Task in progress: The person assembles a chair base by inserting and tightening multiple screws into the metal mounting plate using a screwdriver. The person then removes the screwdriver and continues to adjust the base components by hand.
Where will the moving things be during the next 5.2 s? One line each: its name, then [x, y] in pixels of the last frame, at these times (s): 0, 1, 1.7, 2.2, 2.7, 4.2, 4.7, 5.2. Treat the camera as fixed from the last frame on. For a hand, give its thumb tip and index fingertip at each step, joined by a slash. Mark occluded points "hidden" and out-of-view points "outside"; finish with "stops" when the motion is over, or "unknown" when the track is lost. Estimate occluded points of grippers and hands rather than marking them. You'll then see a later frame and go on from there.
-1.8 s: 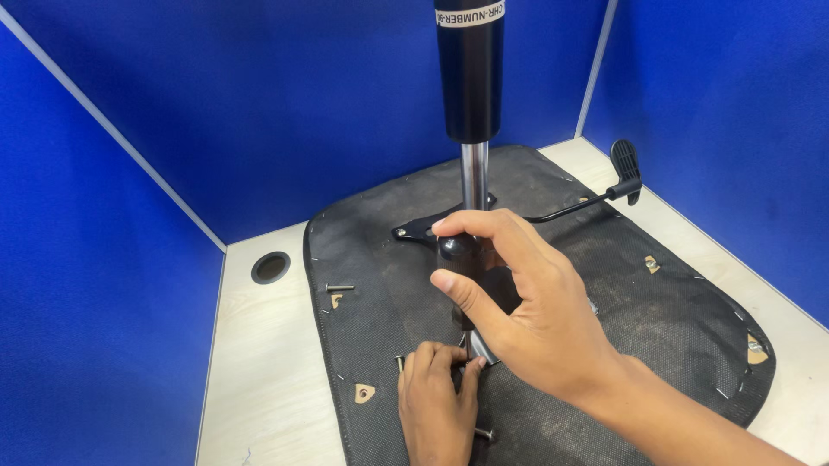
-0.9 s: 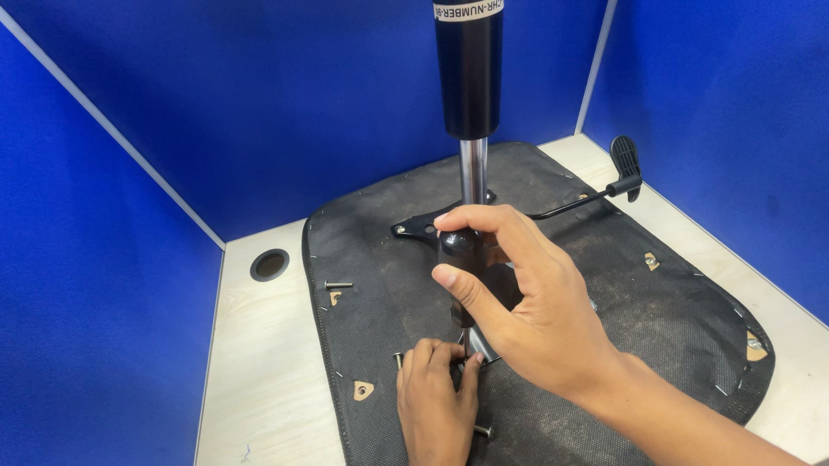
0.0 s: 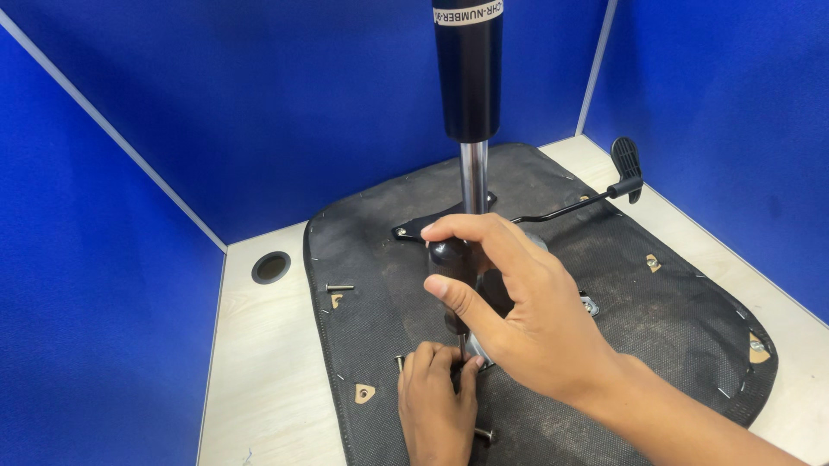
right hand: [431, 284]/[432, 235] [433, 287]/[433, 234] [420, 299]/[427, 244] [424, 293]/[436, 251] [452, 268]/[429, 249] [448, 282]/[427, 254] [448, 278]/[428, 240] [428, 280]/[426, 243]

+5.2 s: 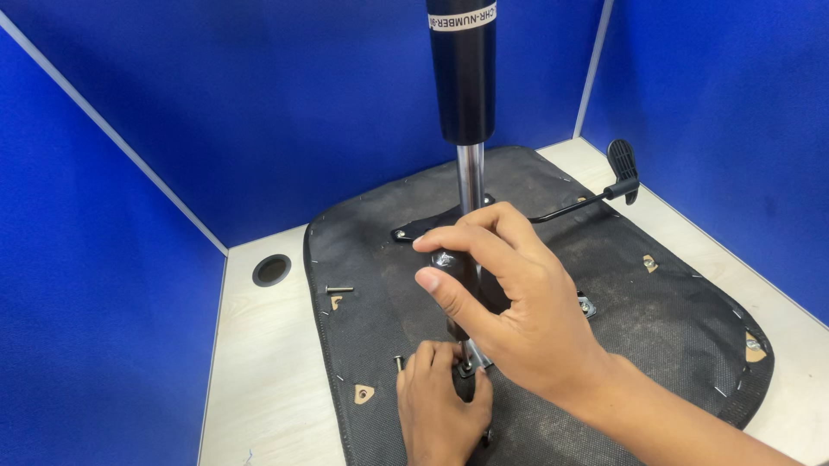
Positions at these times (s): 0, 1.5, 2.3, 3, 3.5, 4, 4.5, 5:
black-handled screwdriver: [455, 273] [454, 287] [487, 304] [466, 337] [478, 343] [497, 353] stops
left hand: [483, 373]/[461, 352] [473, 365]/[461, 353] [482, 353]/[462, 361] [479, 371]/[458, 373] [472, 364]/[456, 355] [477, 362]/[460, 360] [478, 362]/[461, 362] [475, 356]/[461, 358]
right hand: [427, 281]/[424, 245] [418, 311]/[427, 256] [470, 319]/[448, 275] [455, 351]/[448, 302] [473, 357]/[464, 307] [490, 373]/[479, 317] stops

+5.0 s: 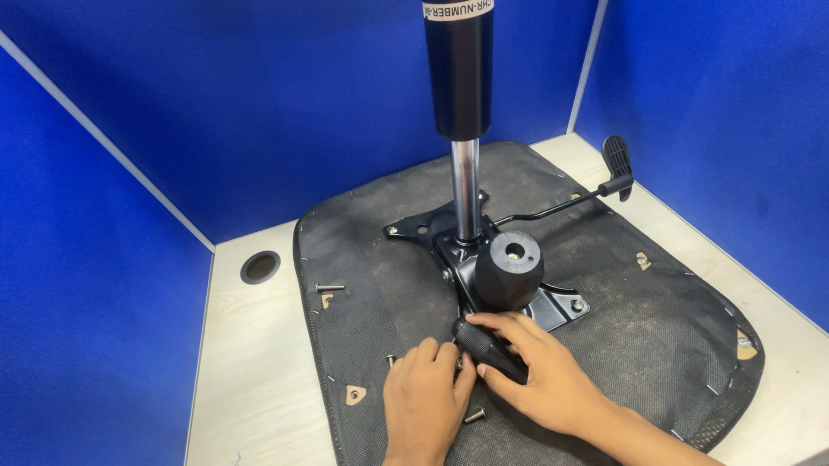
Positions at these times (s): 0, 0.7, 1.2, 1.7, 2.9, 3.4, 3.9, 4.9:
black-handled screwdriver: [492, 353] [485, 355] hidden hidden [536, 357] [535, 355] [536, 354] [573, 349]
left hand: [467, 356]/[454, 358] [466, 364]/[454, 358] [465, 356]/[451, 363] [440, 350]/[436, 370] [423, 346]/[425, 364] [423, 346]/[424, 369] [424, 345]/[425, 361] [468, 364]/[462, 353]
right hand: [482, 372]/[471, 316] [483, 369]/[465, 325] [468, 380]/[461, 354] [460, 360]/[459, 354] [463, 372]/[450, 358] [461, 366]/[455, 350] [459, 373]/[448, 344] [493, 390]/[475, 344]

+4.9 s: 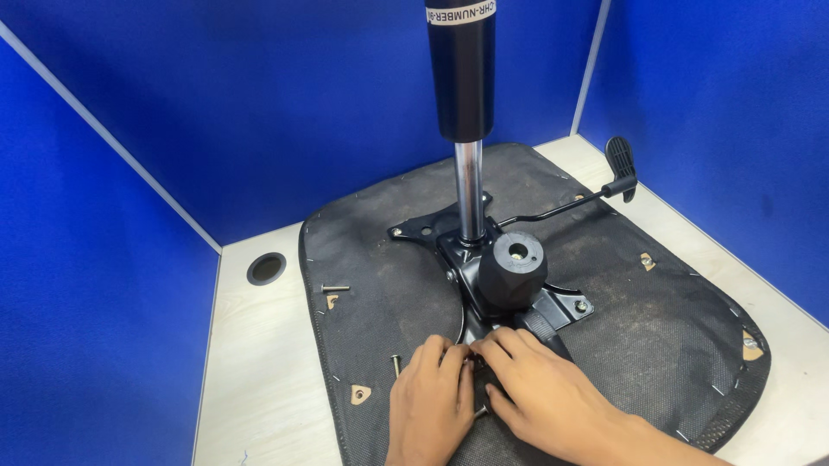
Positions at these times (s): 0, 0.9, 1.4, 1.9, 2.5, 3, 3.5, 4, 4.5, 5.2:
left hand: [470, 365]/[464, 354] [470, 366]/[462, 360] [465, 375]/[457, 363] [475, 364]/[457, 354] [467, 372]/[467, 357] [474, 364]/[453, 363] [466, 373]/[454, 367] [468, 368]/[451, 369] [472, 367]/[460, 360] [464, 370]/[455, 361]

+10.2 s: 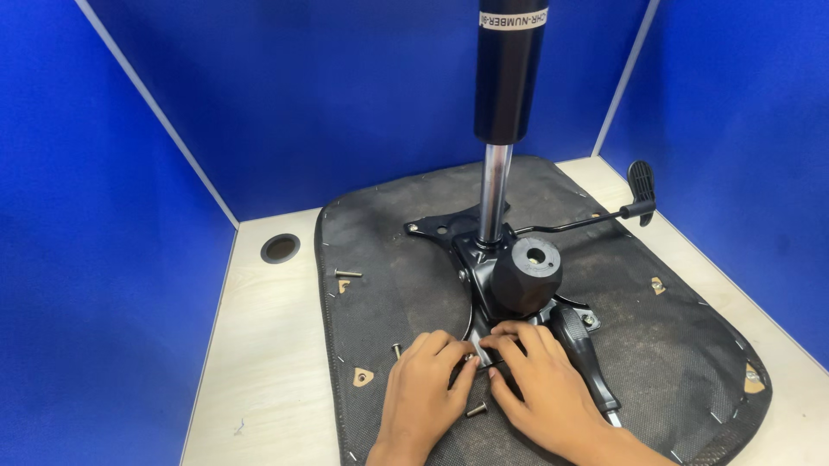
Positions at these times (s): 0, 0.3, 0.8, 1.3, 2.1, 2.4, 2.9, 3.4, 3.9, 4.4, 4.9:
left hand: [476, 360]/[468, 354] [477, 361]/[469, 354] [475, 362]/[467, 354] [484, 362]/[468, 354] [477, 360]/[472, 351] [481, 361]/[478, 351] [480, 365]/[473, 359] [482, 367]/[474, 360] [482, 366]/[473, 364] [491, 377]/[466, 369] [487, 373]/[478, 363]

